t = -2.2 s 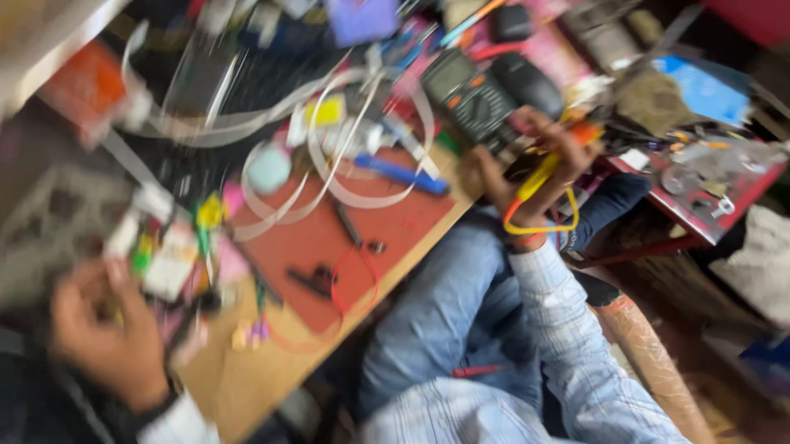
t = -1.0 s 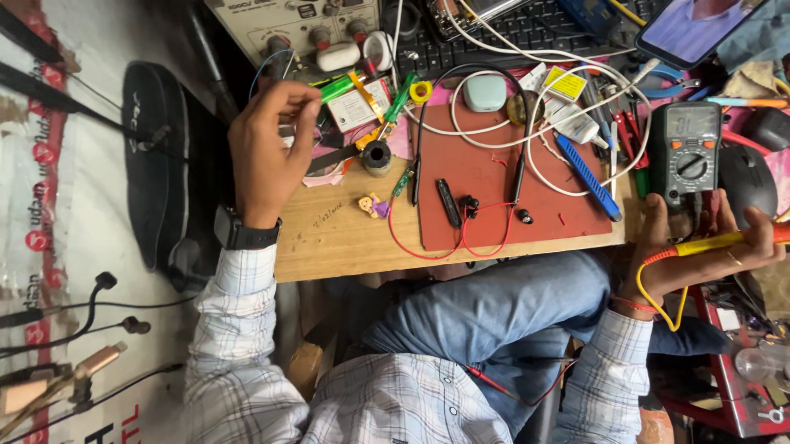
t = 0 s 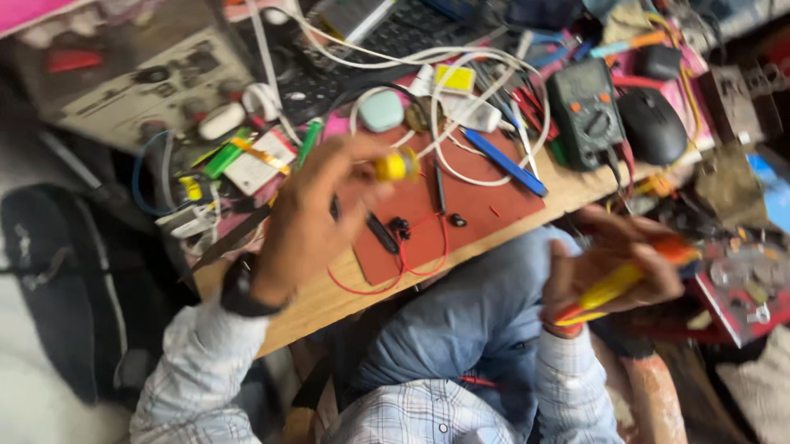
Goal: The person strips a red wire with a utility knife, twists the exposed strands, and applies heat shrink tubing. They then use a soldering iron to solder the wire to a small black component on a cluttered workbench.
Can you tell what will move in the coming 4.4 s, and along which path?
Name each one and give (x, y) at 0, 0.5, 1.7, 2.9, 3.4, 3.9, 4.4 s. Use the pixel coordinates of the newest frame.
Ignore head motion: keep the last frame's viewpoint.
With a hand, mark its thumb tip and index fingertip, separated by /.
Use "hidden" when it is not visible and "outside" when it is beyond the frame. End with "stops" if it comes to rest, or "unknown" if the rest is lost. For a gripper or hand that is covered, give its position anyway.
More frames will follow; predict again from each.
orange and yellow soldering iron: (648, 261) (573, 247) (544, 204) (603, 234) (569, 223) stops
small yellow solder spool: (395, 165) (456, 237) (443, 237) (401, 187) (409, 197) (423, 210) (425, 207)
left hand: (385, 187)/(383, 151) (463, 247)/(461, 225) (459, 248)/(462, 223) (420, 187)/(424, 171) (411, 192)/(424, 170) (416, 205)/(432, 180) (416, 207)/(428, 184)
right hand: (552, 236)/(643, 246) (475, 254)/(531, 264) (475, 233)/(517, 233) (635, 276)/(630, 231) (612, 228)/(585, 219) (606, 219)/(583, 210) (602, 214)/(582, 210)

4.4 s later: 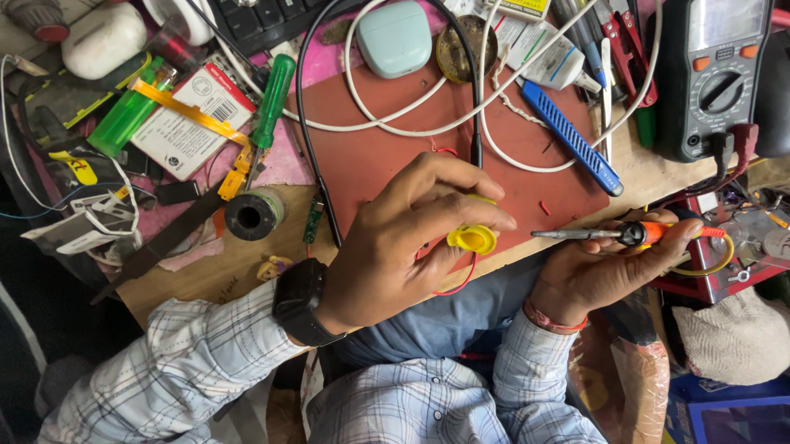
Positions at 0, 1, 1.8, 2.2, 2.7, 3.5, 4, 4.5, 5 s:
orange and yellow soldering iron: (634, 233) (633, 234) (632, 233) (632, 234) (637, 235) (628, 233) (618, 244) stops
small yellow solder spool: (473, 234) (476, 240) (477, 240) (477, 240) (428, 177) (408, 169) stops
left hand: (464, 244)/(497, 225) (469, 249)/(501, 231) (470, 249)/(501, 234) (468, 249)/(500, 237) (433, 193)/(430, 154) (461, 238)/(477, 213) (482, 237)/(486, 223) stops
right hand: (696, 235)/(665, 220) (693, 235)/(667, 220) (695, 233)/(668, 221) (694, 230)/(661, 222) (701, 239)/(657, 227) (690, 250)/(657, 232) (683, 236)/(632, 253) (673, 233)/(631, 250) (672, 234)/(632, 248)

